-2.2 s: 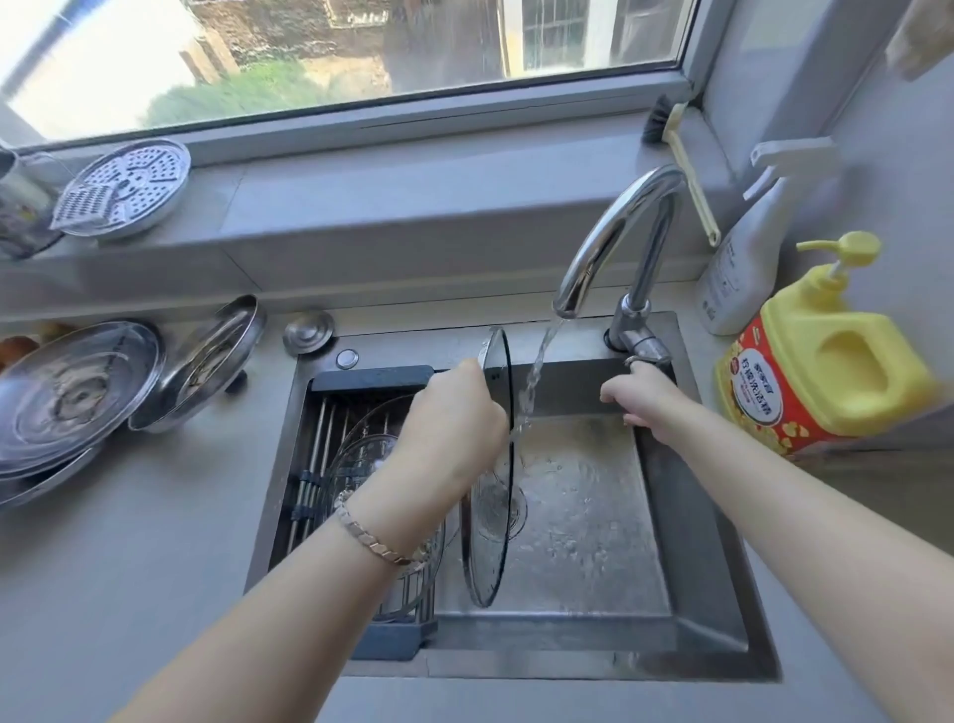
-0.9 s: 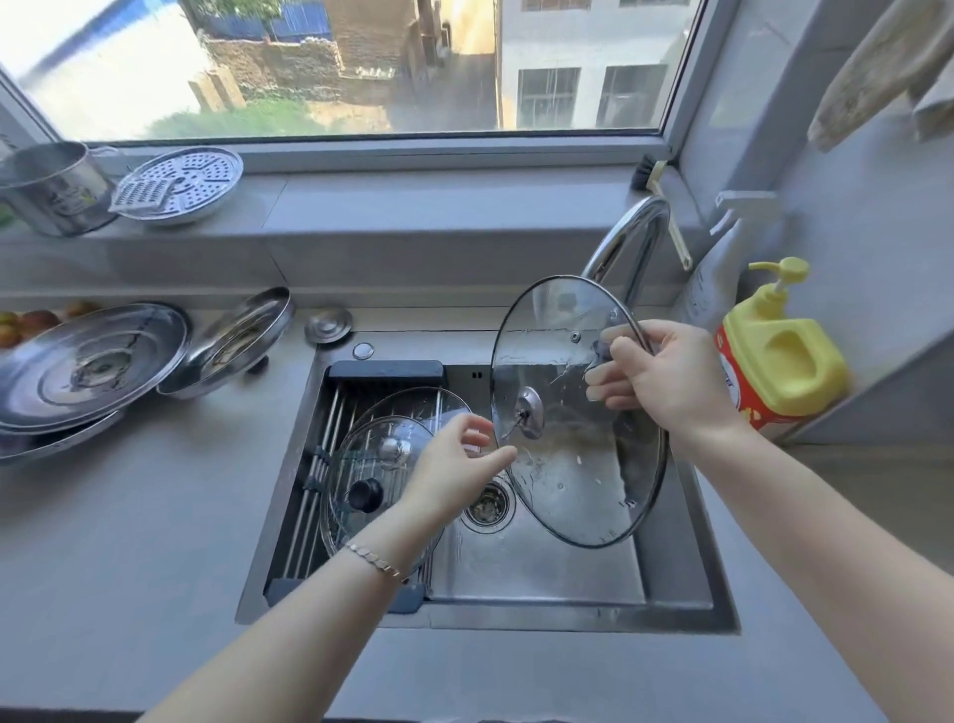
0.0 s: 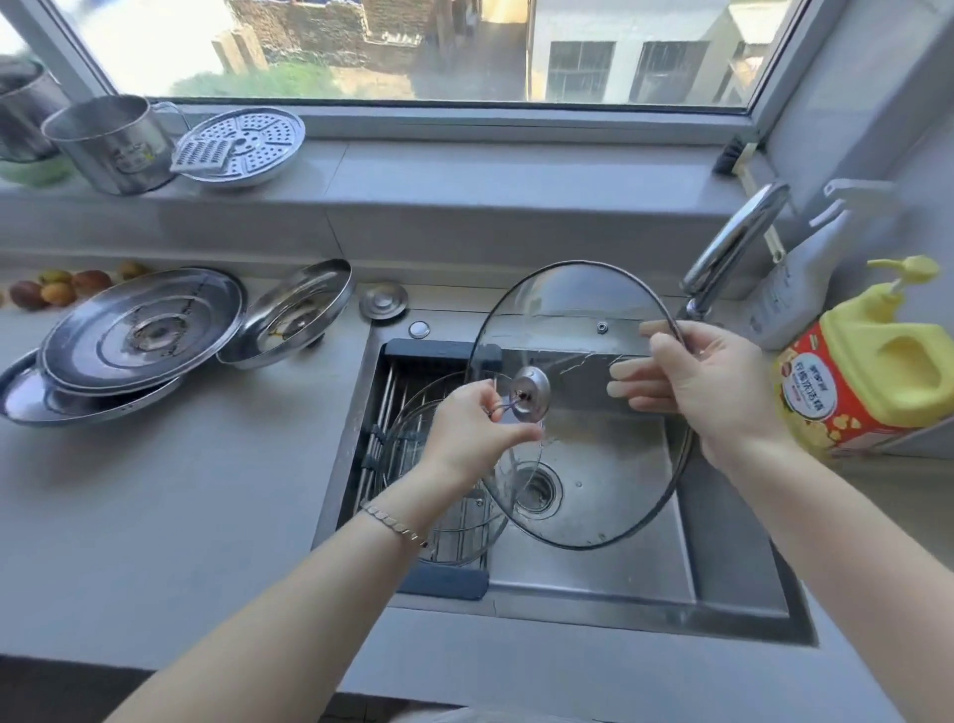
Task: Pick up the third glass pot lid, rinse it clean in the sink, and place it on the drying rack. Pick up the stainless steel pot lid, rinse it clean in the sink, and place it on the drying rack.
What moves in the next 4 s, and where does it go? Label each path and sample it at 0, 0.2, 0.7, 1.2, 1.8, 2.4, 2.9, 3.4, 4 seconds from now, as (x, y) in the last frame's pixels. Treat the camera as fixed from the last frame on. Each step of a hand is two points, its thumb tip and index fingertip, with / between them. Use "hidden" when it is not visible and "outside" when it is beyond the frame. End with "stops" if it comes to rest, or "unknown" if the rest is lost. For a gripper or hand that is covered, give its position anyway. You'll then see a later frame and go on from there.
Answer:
glass pot lid with metal center fitting: (575, 404) (495, 423) (454, 425) stops
steel pot lid with glass center and black knob: (288, 315) (288, 315) (288, 315) (288, 315) (292, 319) (472, 326) (601, 409) (600, 392) (618, 390)
left hand: (540, 432)/(491, 422) (473, 438)/(437, 419) (439, 441)/(417, 424) (424, 422)/(411, 397) (294, 361)/(298, 348) (380, 339)/(388, 318) (517, 357)/(542, 373) (526, 336)/(535, 364) (540, 337)/(555, 356)
right hand: (652, 335)/(641, 331) (573, 369)/(562, 370) (526, 393)/(517, 400) (528, 427)/(533, 431) (436, 365)/(425, 368) (617, 404)/(602, 399) (716, 354)/(719, 382) (689, 359)/(693, 360) (709, 367)/(708, 363)

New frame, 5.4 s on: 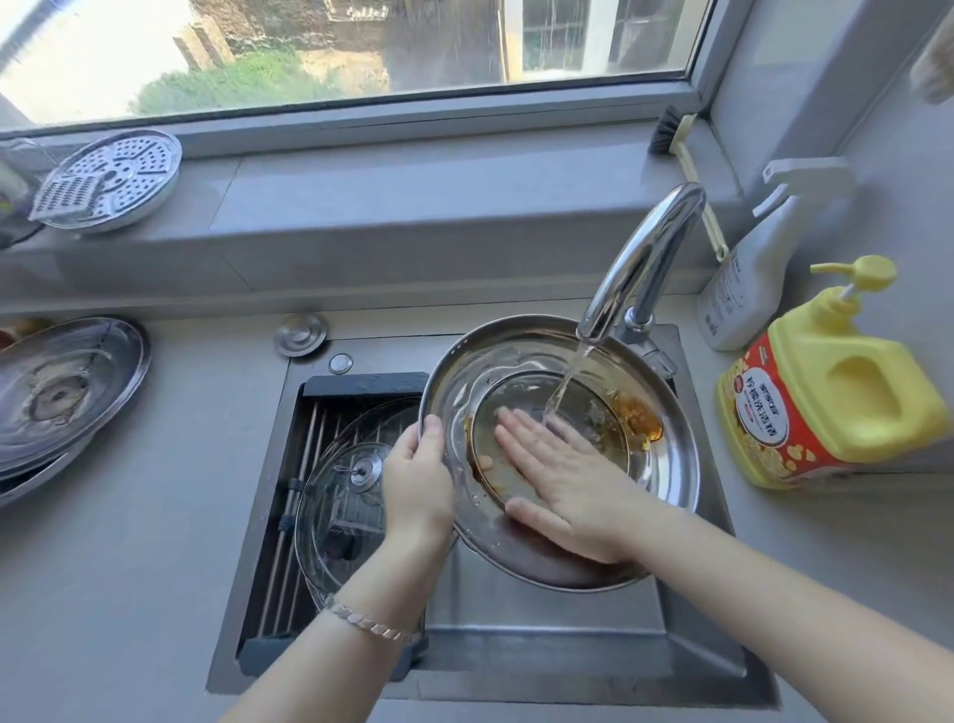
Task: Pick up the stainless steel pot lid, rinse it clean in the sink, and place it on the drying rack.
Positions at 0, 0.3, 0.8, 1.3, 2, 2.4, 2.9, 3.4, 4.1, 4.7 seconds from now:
steel pot lid with glass center and black knob: (556, 452) (550, 451) (571, 467) (577, 529) (521, 480) (547, 503) (547, 492) (562, 467) (532, 442) (518, 453)
left hand: (433, 411)/(465, 426) (427, 407)/(457, 421) (460, 390)/(487, 419) (495, 434)/(520, 453) (504, 412)/(492, 399) (502, 411)/(518, 392) (498, 407)/(517, 374) (483, 380)/(499, 367) (440, 370)/(467, 364) (425, 386)/(444, 405)
right hand: (511, 502)/(497, 417) (470, 514)/(452, 457) (480, 462)/(480, 434) (505, 465)/(508, 460) (592, 473)/(580, 483) (558, 433)/(560, 431) (518, 429)/(507, 414) (477, 476)/(473, 469) (495, 517)/(525, 413) (530, 517)/(533, 427)

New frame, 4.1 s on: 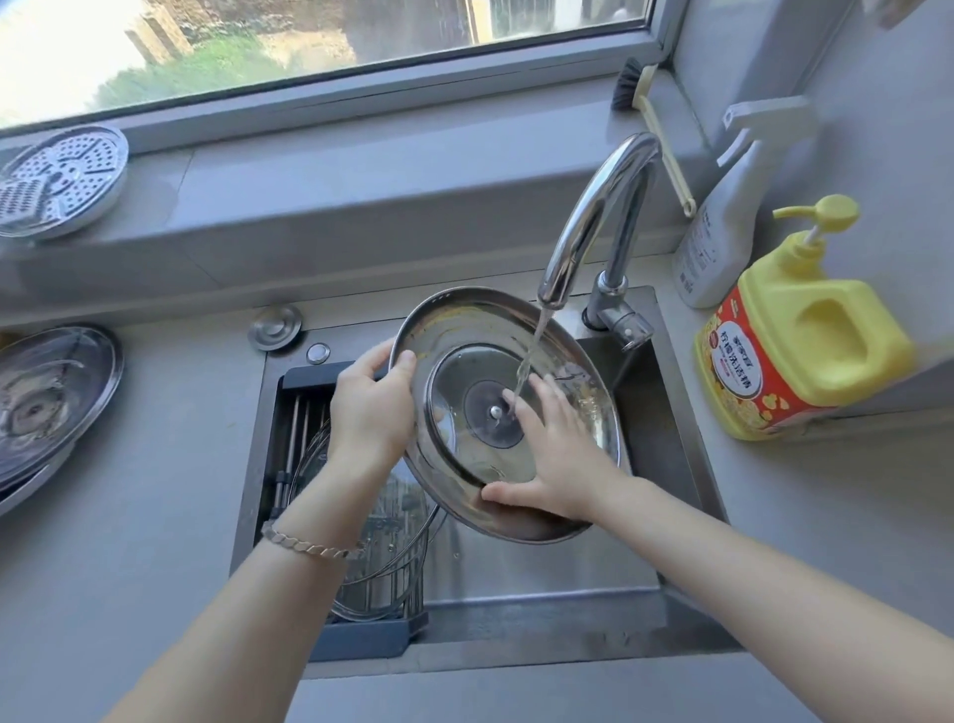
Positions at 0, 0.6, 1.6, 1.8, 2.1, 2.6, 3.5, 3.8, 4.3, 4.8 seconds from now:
steel pot lid with glass center and black knob: (504, 413) (491, 425) (486, 376) (558, 415) (599, 461) (551, 459) (603, 477) (564, 449) (535, 443) (523, 440)
left hand: (405, 348)/(431, 340) (392, 365)/(412, 383) (376, 383)/(377, 368) (432, 397)/(448, 389) (466, 416)/(487, 411) (449, 406)/(468, 415) (554, 438)/(546, 490) (520, 372)/(527, 449) (473, 368)/(490, 432) (467, 365)/(487, 428)
right hand: (473, 490)/(500, 386) (510, 487)/(510, 399) (462, 546)/(464, 475) (478, 545)/(448, 480) (482, 492)/(458, 423) (584, 453)/(612, 433) (569, 400)/(639, 424) (549, 307)/(537, 316) (510, 325)/(520, 327) (495, 324)/(514, 329)

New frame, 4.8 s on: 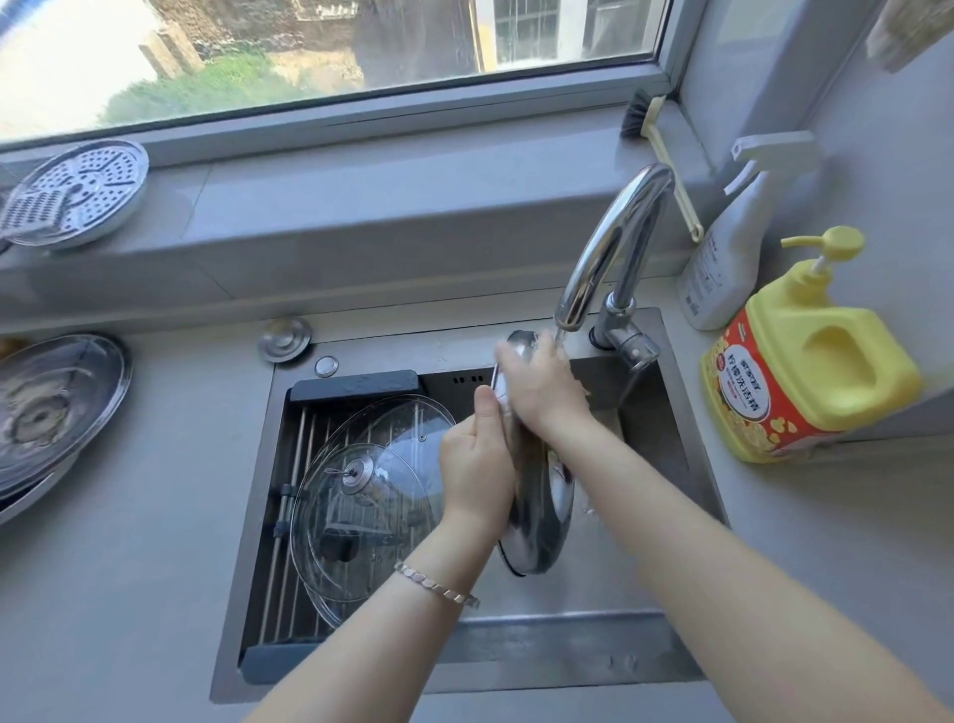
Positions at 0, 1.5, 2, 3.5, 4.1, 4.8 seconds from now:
steel pot lid with glass center and black knob: (537, 459) (503, 439) (552, 506) (535, 437) (549, 444) (562, 500)
left hand: (482, 384)/(502, 447) (381, 400)/(445, 405) (452, 415)/(502, 444) (423, 368)/(473, 397) (416, 447)/(476, 449) (457, 407)/(472, 403)
right hand: (508, 343)/(525, 348) (565, 392)/(571, 375) (494, 372)/(475, 373) (614, 398)/(585, 428) (630, 350)/(622, 370) (647, 514)/(610, 476)

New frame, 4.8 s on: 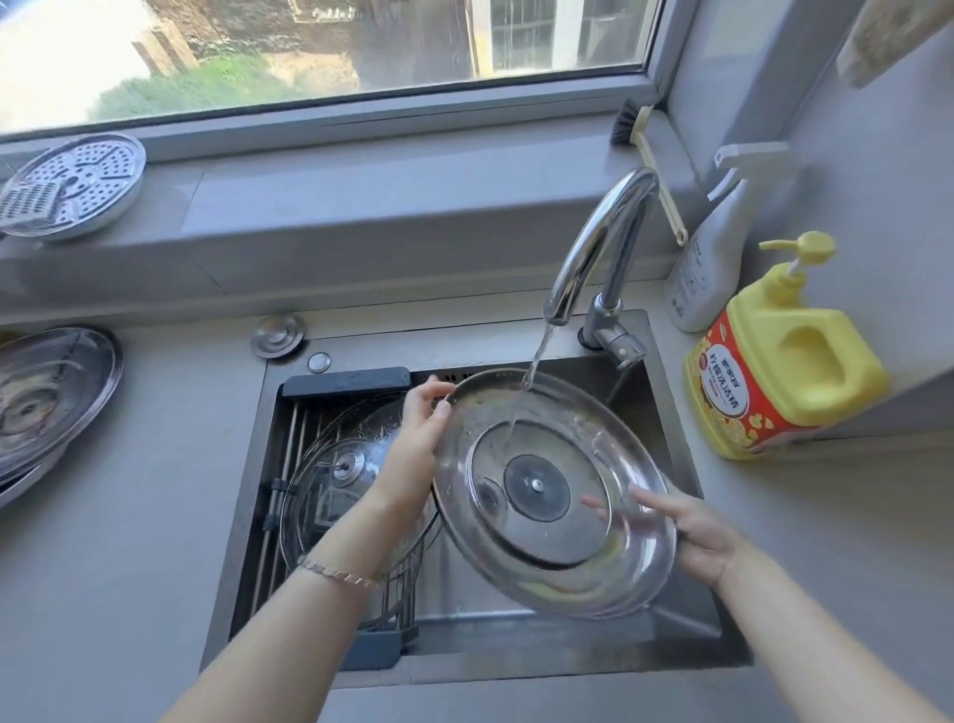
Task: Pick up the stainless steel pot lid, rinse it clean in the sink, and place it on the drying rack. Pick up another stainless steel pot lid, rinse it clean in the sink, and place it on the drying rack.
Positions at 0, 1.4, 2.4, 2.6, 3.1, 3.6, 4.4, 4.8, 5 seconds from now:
steel pot lid with glass center and black knob: (549, 490) (544, 466) (536, 550) (519, 520) (414, 515) (351, 482) stops
left hand: (448, 399)/(464, 396) (461, 476)/(500, 436) (488, 517)/(512, 529) (382, 500)/(429, 446) (253, 547)/(272, 530) (185, 565)/(210, 553) (33, 463)/(3, 477) outside/(5, 467) outside
right hand: (630, 502)/(596, 469) (623, 380)/(618, 358) (512, 476)/(525, 484) (529, 462)/(543, 479) (385, 464)/(423, 461) (298, 466)/(321, 445) (173, 411)/(195, 408) (185, 418)/(201, 420) (199, 414)/(212, 420)

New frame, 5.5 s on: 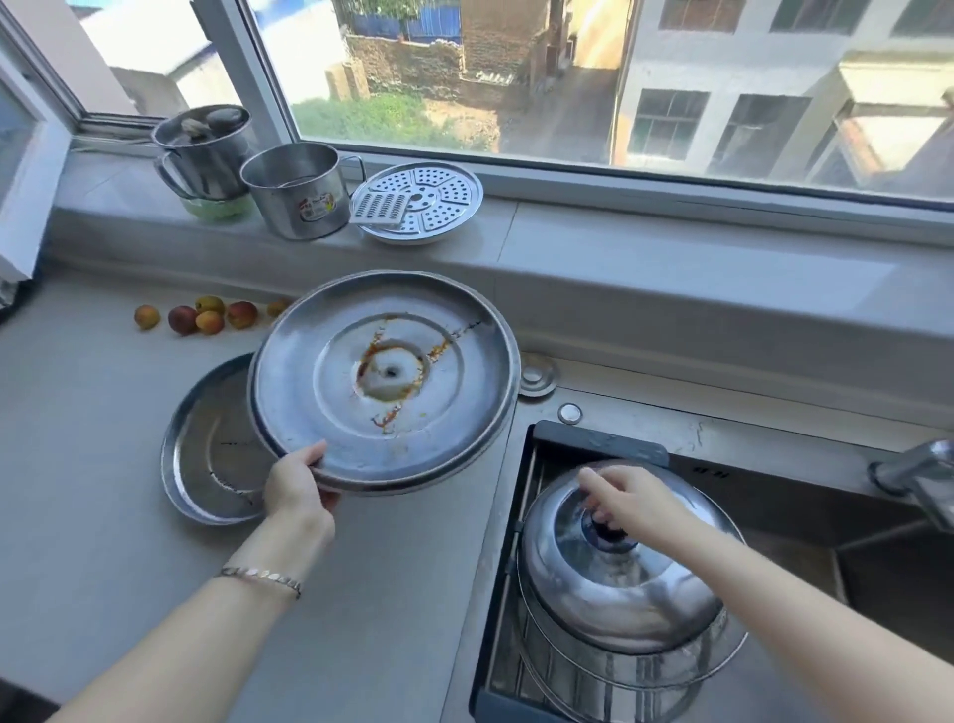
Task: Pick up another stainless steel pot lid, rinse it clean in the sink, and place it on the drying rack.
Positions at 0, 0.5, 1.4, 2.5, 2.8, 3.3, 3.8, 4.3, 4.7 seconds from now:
large stainless steel pot lid: (385, 379) (743, 561) (856, 586) (835, 587) (832, 580) (908, 604) (944, 629) outside (948, 659)
left hand: (330, 443)/(329, 437) (643, 513)/(671, 538) (772, 505)/(790, 536) (749, 509)/(753, 538) (749, 506)/(749, 531) (800, 521)/(810, 547) (826, 536)/(834, 559) (822, 545)/(846, 568) (842, 543)/(863, 584)
right hand: (577, 467)/(579, 490) outside/(891, 569) outside/(935, 528) outside outside outside/(916, 505) (887, 610)/(842, 507) (859, 651)/(804, 542) (870, 613)/(835, 519)

